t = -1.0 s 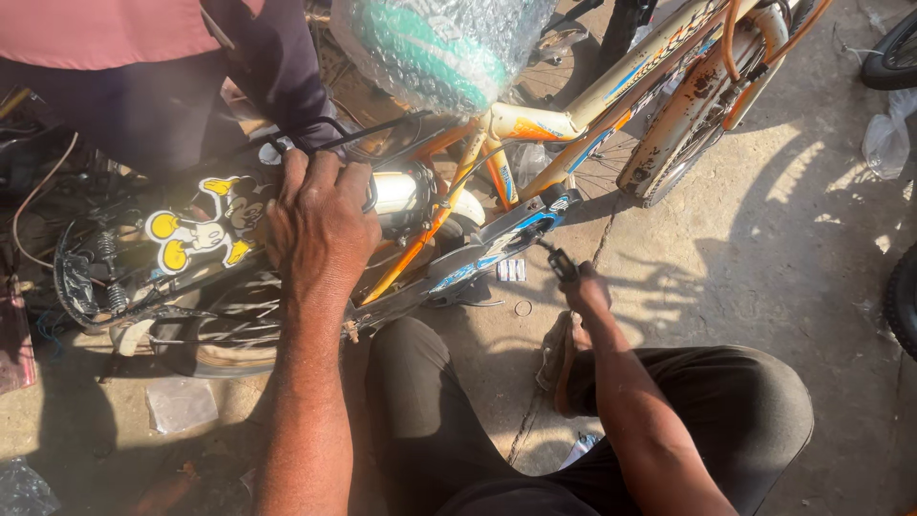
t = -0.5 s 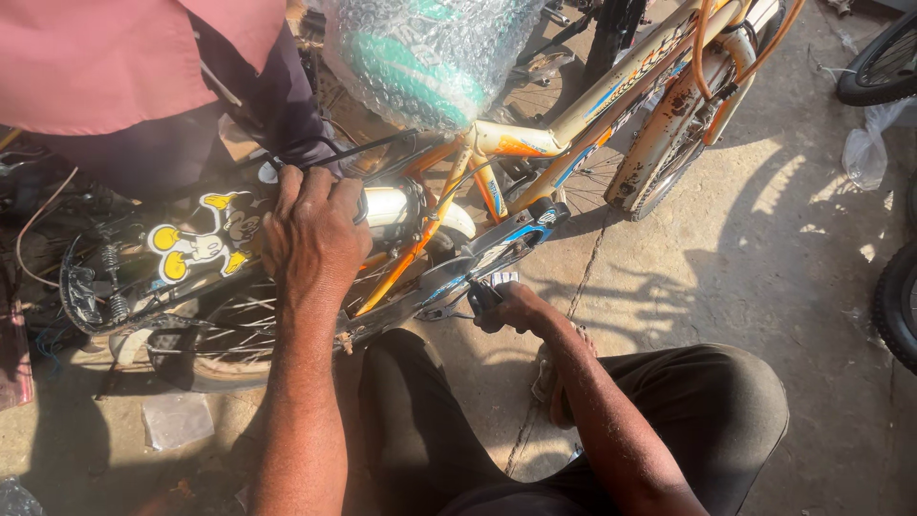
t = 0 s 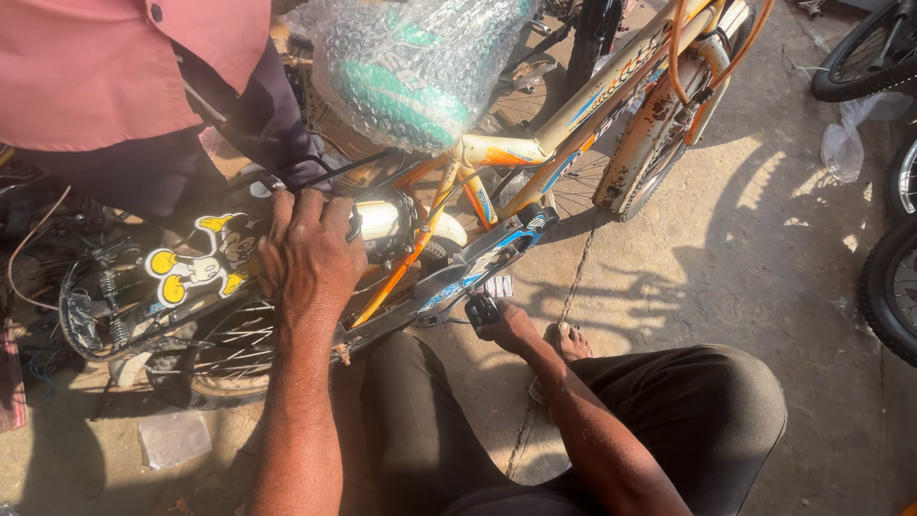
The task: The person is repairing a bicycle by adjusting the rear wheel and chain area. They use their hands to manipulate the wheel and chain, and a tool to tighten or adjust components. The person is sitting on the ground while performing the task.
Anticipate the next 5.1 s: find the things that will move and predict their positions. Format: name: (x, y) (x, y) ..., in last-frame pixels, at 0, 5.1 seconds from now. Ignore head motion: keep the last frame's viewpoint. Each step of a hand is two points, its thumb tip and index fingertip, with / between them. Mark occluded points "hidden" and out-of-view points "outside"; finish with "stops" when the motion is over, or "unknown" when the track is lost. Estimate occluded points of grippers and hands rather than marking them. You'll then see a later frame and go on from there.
cream and orange bicycle: (470, 169) (507, 201)
left hand: (357, 230)/(345, 210) outside
right hand: (476, 326)/(483, 313) (575, 129)/(574, 115)

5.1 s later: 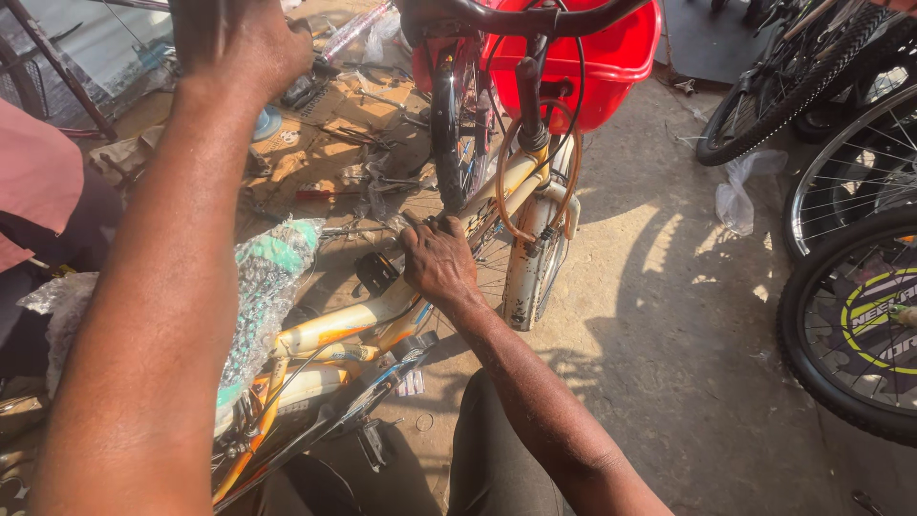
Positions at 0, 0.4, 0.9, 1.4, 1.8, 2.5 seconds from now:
left hand: (301, 35)/(272, 4) (309, 54)/outside (326, 30)/(295, 8) unknown
right hand: (414, 248)/(410, 236) (417, 250)/(412, 239) (417, 247)/(417, 246) (418, 251)/(414, 247) (416, 251)/(412, 246) (470, 301)/(462, 285)

